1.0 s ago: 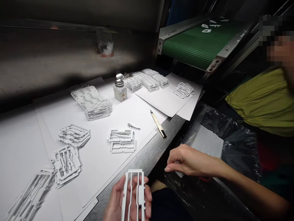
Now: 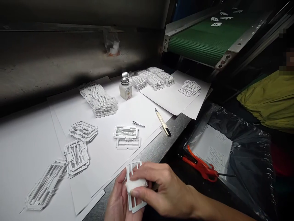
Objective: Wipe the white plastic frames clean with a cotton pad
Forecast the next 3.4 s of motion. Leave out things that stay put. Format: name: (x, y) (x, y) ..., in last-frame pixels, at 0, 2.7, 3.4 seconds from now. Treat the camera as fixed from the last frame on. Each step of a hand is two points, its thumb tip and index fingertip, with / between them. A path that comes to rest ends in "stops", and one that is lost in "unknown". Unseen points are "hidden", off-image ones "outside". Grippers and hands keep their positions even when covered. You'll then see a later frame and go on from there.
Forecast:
white cotton pad: (136, 185) (147, 166) (145, 139)
white plastic frame: (136, 186) (131, 190) (106, 164)
left hand: (129, 171)/(138, 164) (119, 172)/(133, 162) (117, 152)/(110, 144)
right hand: (135, 195)/(129, 185) (146, 170)/(141, 163) (143, 139)/(141, 139)

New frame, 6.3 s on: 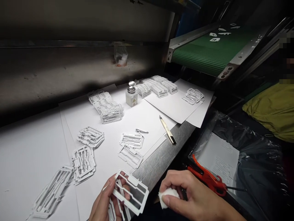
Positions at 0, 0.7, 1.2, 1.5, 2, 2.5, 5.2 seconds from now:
white cotton pad: (167, 197) (154, 211) (153, 220) outside (151, 167) (145, 172) (165, 205)
white plastic frame: hidden (117, 202) (125, 205) hidden hidden hidden hidden
white plastic frame: hidden (135, 194) (134, 185) (128, 199) (130, 200) (131, 200) hidden
white plastic frame: (130, 157) (130, 157) (130, 157) (130, 157) (130, 157) (130, 157) (135, 183)
right hand: (168, 202)/(164, 204) (149, 201)/(153, 205) (150, 203)/(154, 210) outside (149, 169)/(147, 164) (146, 176)/(141, 169) (150, 189)/(153, 192)

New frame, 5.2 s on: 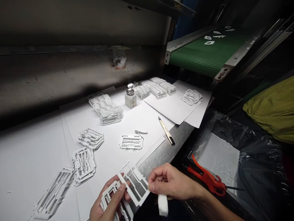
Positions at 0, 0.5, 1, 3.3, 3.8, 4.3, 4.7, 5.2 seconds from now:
white cotton pad: (163, 204) (156, 209) (126, 174) (158, 191) (165, 210) (152, 181) (143, 183) (145, 198)
white plastic frame: (134, 183) hidden hidden (117, 199) hidden hidden hidden hidden
white plastic frame: (131, 142) (131, 142) (131, 142) (126, 171) (124, 184) (122, 198) (124, 197) (119, 201)
right hand: (149, 189)/(152, 192) (143, 204)/(147, 204) (128, 177)/(124, 168) (139, 171)/(145, 176) (147, 200)/(154, 213) (155, 179)/(152, 175) (143, 184)/(141, 178) (144, 198)/(142, 194)

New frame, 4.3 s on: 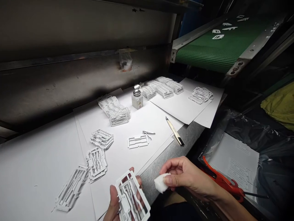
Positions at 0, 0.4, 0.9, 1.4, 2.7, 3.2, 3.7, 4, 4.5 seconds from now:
white cotton pad: (162, 182) (153, 184) (155, 199) outside (141, 170) (142, 188) (148, 190) (153, 214) (141, 209)
white plastic frame: (133, 197) (135, 196) (130, 200) (135, 196) hidden (138, 201) (137, 200) (137, 199) (135, 201)
right hand: (165, 181)/(162, 176) (154, 185)/(151, 179) (155, 199)/(153, 195) outside/(145, 218) (139, 176)/(136, 170) (143, 195)/(136, 190) (145, 196)/(140, 189) outside/(145, 211) (143, 215)/(136, 206)

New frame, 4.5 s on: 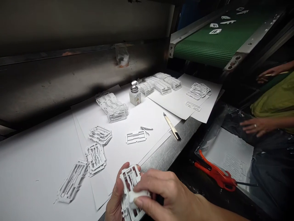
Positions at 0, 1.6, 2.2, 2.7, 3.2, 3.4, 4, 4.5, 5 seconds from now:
white cotton pad: (138, 197) (134, 167) (138, 164) (142, 164) (144, 166) (137, 164) (152, 186) (145, 168) (153, 200)
white plastic frame: (133, 192) (134, 193) (134, 190) (135, 190) (134, 190) (134, 191) (135, 191) (134, 192) (127, 189)
left hand: (118, 179)/(126, 165) (122, 171)/(129, 167) (128, 171)/(134, 167) (126, 173)/(131, 164) (124, 173)/(129, 165) (126, 172)/(129, 165) (129, 169)/(125, 164) (129, 170)/(125, 164) (119, 167)/(114, 162)
right hand: (139, 202)/(133, 195) (138, 170)/(132, 168) (140, 167)/(135, 165) (143, 169)/(138, 166) (147, 172)/(141, 168) (140, 168)/(134, 165) (156, 191)/(149, 185) (145, 174)/(139, 169) (155, 208)/(147, 199)

